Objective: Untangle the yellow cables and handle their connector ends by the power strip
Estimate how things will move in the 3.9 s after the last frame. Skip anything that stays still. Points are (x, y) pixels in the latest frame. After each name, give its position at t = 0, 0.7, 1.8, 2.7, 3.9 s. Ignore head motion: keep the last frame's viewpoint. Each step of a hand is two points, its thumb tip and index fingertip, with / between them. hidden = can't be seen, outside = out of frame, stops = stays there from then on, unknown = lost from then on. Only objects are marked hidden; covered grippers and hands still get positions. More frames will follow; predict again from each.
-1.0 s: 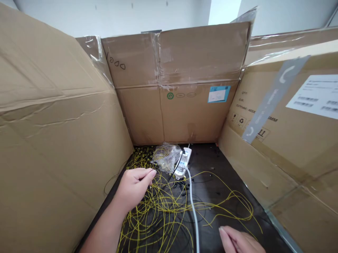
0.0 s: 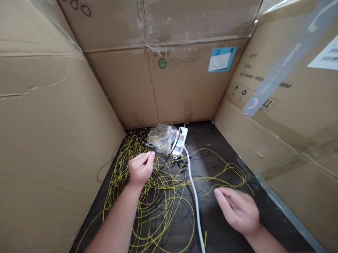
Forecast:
left hand: (154, 156)/(156, 156) (151, 159)/(153, 155) (154, 160)/(157, 163) (151, 154)/(153, 152) (220, 104)/(218, 108)
right hand: (218, 195)/(216, 194) (204, 149)/(202, 151) (186, 120)/(189, 125) (194, 127)/(198, 136) (226, 161)/(222, 167)

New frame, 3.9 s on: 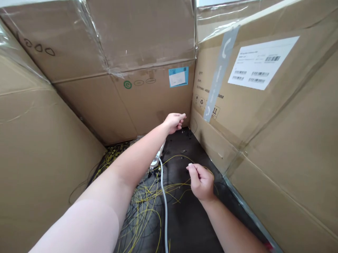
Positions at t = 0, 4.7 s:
tangled bunch of yellow cables: (140, 207) (131, 191)
left hand: (186, 114)/(185, 118) (136, 201)/(118, 191)
right hand: (190, 168)/(188, 174) (187, 183)/(188, 181)

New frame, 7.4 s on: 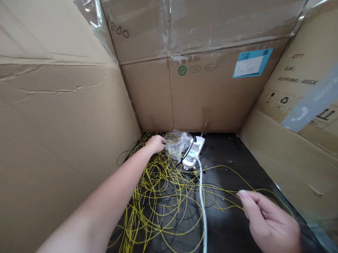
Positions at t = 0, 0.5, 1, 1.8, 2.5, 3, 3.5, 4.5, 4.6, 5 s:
single yellow cable with connector: hidden (162, 137) (147, 101) (215, 103) (207, 179) (205, 184) (205, 181) (204, 180) (205, 182) (205, 184)
left hand: (164, 146)/(166, 143) (163, 137)/(163, 135) (147, 88)/(146, 89) (215, 96)/(208, 104) (212, 182)/(212, 187) (207, 183)/(203, 192) (204, 179)/(204, 188) (207, 182)/(207, 188) (207, 182)/(208, 188) (206, 184)/(205, 190)
right hand: (240, 198)/(238, 196) (237, 194)/(235, 196) (238, 192)/(233, 191) (237, 192)/(233, 194) (209, 177)/(206, 181) (207, 184)/(206, 187) (213, 178)/(207, 177) (207, 184)/(203, 181) (208, 181)/(204, 182) (210, 178)/(207, 175)

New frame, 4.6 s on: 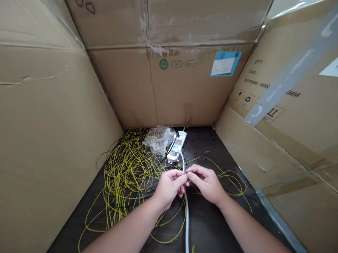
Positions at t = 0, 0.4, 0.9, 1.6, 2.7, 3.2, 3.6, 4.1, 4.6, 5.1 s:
single yellow cable with connector: (186, 174) (187, 176) (187, 176) (189, 178) (200, 175) (202, 160) (192, 146) (198, 184) (201, 150) (197, 154)
left hand: (188, 175)/(189, 179) (188, 176)/(186, 181) (187, 176)/(186, 181) (192, 181)/(192, 184) (200, 180)/(199, 181) (180, 163)/(178, 168) (147, 145)/(149, 149) (198, 185)/(193, 193) (141, 147)/(142, 149) (153, 160)/(155, 161)
right hand: (189, 173)/(186, 175) (191, 171)/(189, 168) (189, 174)/(188, 171) (190, 179)/(186, 171) (197, 189)/(199, 170) (223, 166)/(219, 159) (243, 154)/(234, 152) (202, 189)/(199, 195) (265, 154)/(253, 157) (242, 159)/(229, 153)

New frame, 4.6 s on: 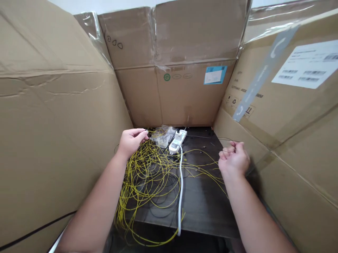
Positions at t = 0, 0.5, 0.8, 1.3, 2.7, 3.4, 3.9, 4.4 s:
single yellow cable with connector: (190, 136) (187, 138) (188, 156) (187, 137) (214, 90) (190, 78) (210, 86) (197, 97)
left hand: (148, 132)/(149, 134) (156, 139)/(158, 142) (186, 155)/(186, 162) (138, 135)/(140, 137) (132, 150)/(135, 148) (180, 150)/(171, 130) (183, 156)/(188, 159) (166, 168)/(173, 155)
right hand: (240, 140)/(232, 143) (219, 142)/(212, 140) (186, 161)/(186, 165) (237, 138)/(228, 142) (237, 30)/(229, 52) outside/(214, 8) outside (252, 29)/(244, 37)

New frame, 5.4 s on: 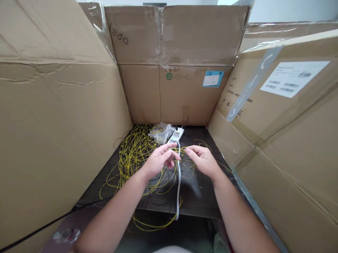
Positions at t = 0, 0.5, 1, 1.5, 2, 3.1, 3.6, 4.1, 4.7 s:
single yellow cable with connector: (183, 150) (176, 151) (183, 151) (186, 147) (192, 146) (203, 130) (201, 115) (194, 131) (193, 134)
left hand: (174, 151)/(177, 146) (164, 144)/(165, 142) (168, 156)/(170, 154) (178, 160)/(180, 166) (177, 165)/(176, 173) (170, 163)/(173, 168) (158, 168)/(161, 169) (154, 165)/(157, 164) (174, 146)/(173, 147)
right hand: (187, 150)/(186, 156) (184, 156)/(193, 163) (193, 151)/(191, 156) (193, 144)/(190, 151) (205, 133)/(203, 138) (219, 120)/(217, 128) (210, 102)/(208, 107) (201, 125)/(204, 126) (196, 131)/(202, 133)

